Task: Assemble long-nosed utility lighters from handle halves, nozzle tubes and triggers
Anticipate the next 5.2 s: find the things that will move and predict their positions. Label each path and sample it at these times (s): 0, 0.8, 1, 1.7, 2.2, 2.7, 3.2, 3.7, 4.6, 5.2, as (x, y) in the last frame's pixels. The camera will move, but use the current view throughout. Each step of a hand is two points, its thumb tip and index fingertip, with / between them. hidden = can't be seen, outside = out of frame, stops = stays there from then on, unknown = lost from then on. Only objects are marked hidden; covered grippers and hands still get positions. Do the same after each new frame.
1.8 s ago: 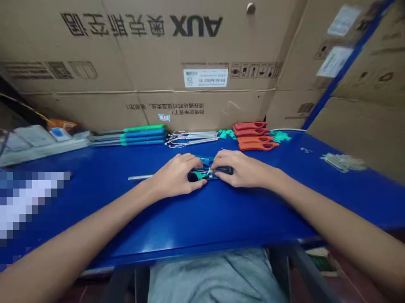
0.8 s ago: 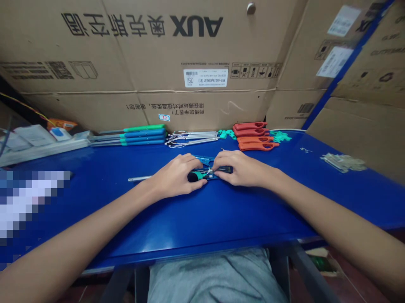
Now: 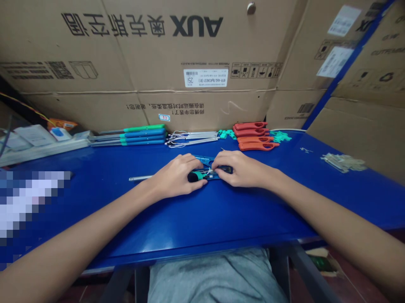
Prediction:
left hand: (206, 181)/(204, 173) (206, 182)/(204, 173) (205, 182)/(202, 173) (205, 180)/(202, 172) (207, 183)/(203, 176) (207, 183)/(204, 176) (207, 183)/(204, 177) (205, 184)/(193, 178) (205, 182)/(197, 178) (176, 178)/(176, 182)
right hand: (217, 171)/(212, 174) (216, 171)/(213, 174) (216, 171)/(212, 174) (215, 173)/(215, 170) (215, 172)/(212, 175) (215, 172)/(212, 175) (217, 174)/(212, 177) (215, 183)/(211, 177) stops

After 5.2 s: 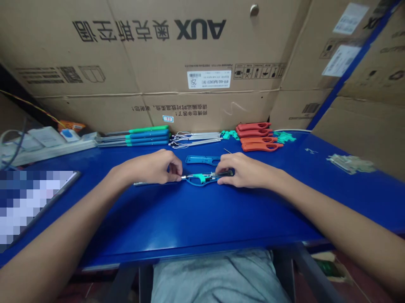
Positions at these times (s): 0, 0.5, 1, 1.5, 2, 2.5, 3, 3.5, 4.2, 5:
blue lighter body with metal nozzle tube and green trigger: (204, 178) (205, 178) (205, 176) (205, 176) (205, 176) (208, 176) (209, 176) (209, 176) (207, 175) (211, 174)
blue handle cover half: (204, 160) (204, 160) (204, 160) (204, 160) (204, 160) (204, 160) (208, 160) (207, 159) (209, 142) (209, 152)
left hand: (180, 179)/(180, 182) (182, 178)/(183, 179) (186, 176)/(189, 178) (184, 174)/(190, 179) (199, 183)/(203, 171) (210, 187)/(212, 175) (209, 186)/(214, 174) (209, 185)/(213, 174) (198, 158)/(192, 146) (217, 177)/(213, 174)
right hand: (219, 182)/(217, 177) (219, 182)/(219, 179) (220, 179)/(217, 176) (219, 179)/(218, 177) (220, 180)/(218, 179) (227, 177)/(221, 175) (227, 160)/(219, 160) (223, 163)/(220, 164) (234, 135)/(235, 131) (210, 164)/(206, 155)

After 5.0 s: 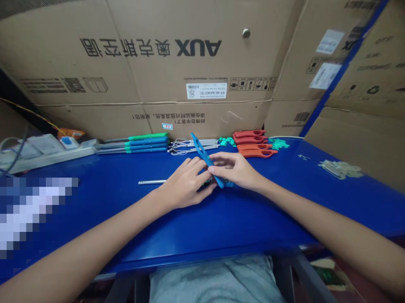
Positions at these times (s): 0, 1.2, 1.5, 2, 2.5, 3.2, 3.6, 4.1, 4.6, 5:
blue lighter body with metal nozzle tube and green trigger: (209, 180) (204, 183) (204, 183) (203, 184) (202, 185) (201, 185) (202, 185) (201, 185) (203, 185) (205, 183)
blue handle cover half: (208, 161) (211, 174) (210, 175) (210, 176) (209, 179) stops
left hand: (214, 184)/(211, 180) (205, 183)/(204, 178) (200, 186)/(201, 170) (187, 179)/(191, 177) (184, 177)/(191, 180) (184, 179)/(190, 181) (184, 179)/(189, 181) (185, 180)/(188, 183) (182, 180)/(186, 185) (187, 180)/(189, 183)
right hand: (208, 171)/(205, 162) (216, 180)/(208, 166) (218, 180)/(210, 172) (217, 181)/(208, 172) (215, 184)/(207, 175) (214, 187)/(206, 178) (213, 187)/(206, 178) (213, 188)/(206, 177) (214, 189)/(208, 178) (215, 189)/(209, 177)

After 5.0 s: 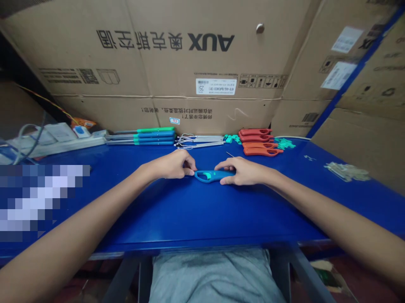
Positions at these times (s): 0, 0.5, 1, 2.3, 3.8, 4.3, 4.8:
blue lighter body with metal nozzle tube and green trigger: (209, 178) (209, 171) stops
blue handle cover half: (216, 175) (214, 168) (213, 167) (211, 169) (210, 170) (210, 169) (214, 168)
left hand: (193, 173)/(194, 176) (206, 176)/(205, 171) (206, 171)/(203, 169) (207, 172)/(202, 172) (206, 175)/(200, 175) (206, 175)/(201, 176) (208, 174)/(204, 170)
right hand: (220, 183)/(214, 172) (220, 175)/(221, 168) (217, 173)/(215, 175) (216, 171)/(213, 173) (213, 172)/(211, 174) (214, 171)/(210, 175) (212, 173)/(210, 167)

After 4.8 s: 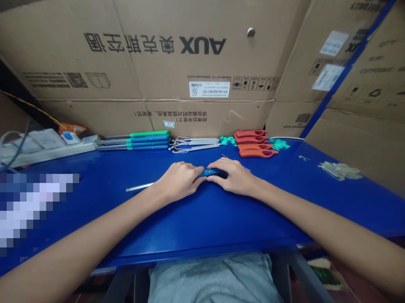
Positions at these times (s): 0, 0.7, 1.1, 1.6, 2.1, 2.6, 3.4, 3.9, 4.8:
blue lighter body with metal nozzle tube and green trigger: (206, 173) (206, 167) (205, 163) (209, 173) (209, 176) (246, 137) (250, 138) (227, 153) (227, 160)
blue handle cover half: (210, 172) (210, 164) (209, 162) (212, 172) (211, 175) (249, 137) (252, 138) (229, 153) (228, 160)
left hand: (204, 178)/(200, 174) (197, 171)/(196, 163) (194, 166)/(190, 168) (206, 177)/(201, 173) (205, 176)/(198, 179) (210, 162)/(210, 161) (218, 148)/(214, 145) unknown
right hand: (208, 177)/(205, 171) (220, 166)/(219, 162) (218, 168)/(216, 158) (217, 176)/(217, 176) (210, 180)/(212, 179) (242, 140)/(243, 140) (246, 141)/(246, 142) (226, 157)/(229, 157) (226, 164)/(229, 165)

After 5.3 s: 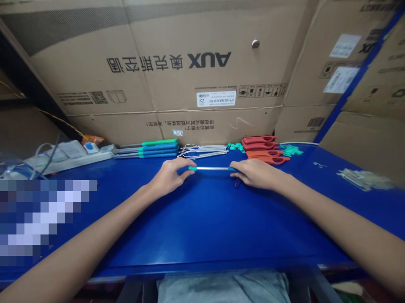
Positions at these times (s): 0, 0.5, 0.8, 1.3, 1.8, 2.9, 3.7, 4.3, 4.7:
blue lighter body with metal nozzle tube and green trigger: (234, 170) (232, 171) (232, 170) (236, 177) (222, 186) (221, 185) (219, 184) (217, 184) (216, 176)
blue handle cover half: (235, 170) (234, 171) (234, 170) (238, 177) (224, 186) (224, 185) (222, 184) (222, 184) (223, 178)
small green nozzle collar: (192, 168) (191, 171) (190, 173) (192, 175) (210, 187) (213, 184) (211, 182) (207, 183) hidden
left hand: (194, 170)/(197, 167) (194, 172)/(199, 172) (195, 177)/(196, 180) (194, 176)/(194, 178) (208, 186)/(201, 195) (215, 189)/(210, 184) (209, 184)/(209, 192) (207, 184)/(203, 192) (205, 175)/(205, 177)
right hand: (233, 174)/(237, 175) (232, 174)/(236, 175) (233, 173)/(236, 174) (233, 183)/(237, 183) (224, 189)/(226, 188) (219, 189)/(222, 192) (218, 190)/(217, 186) (219, 188)/(224, 192) (223, 190)/(216, 183)

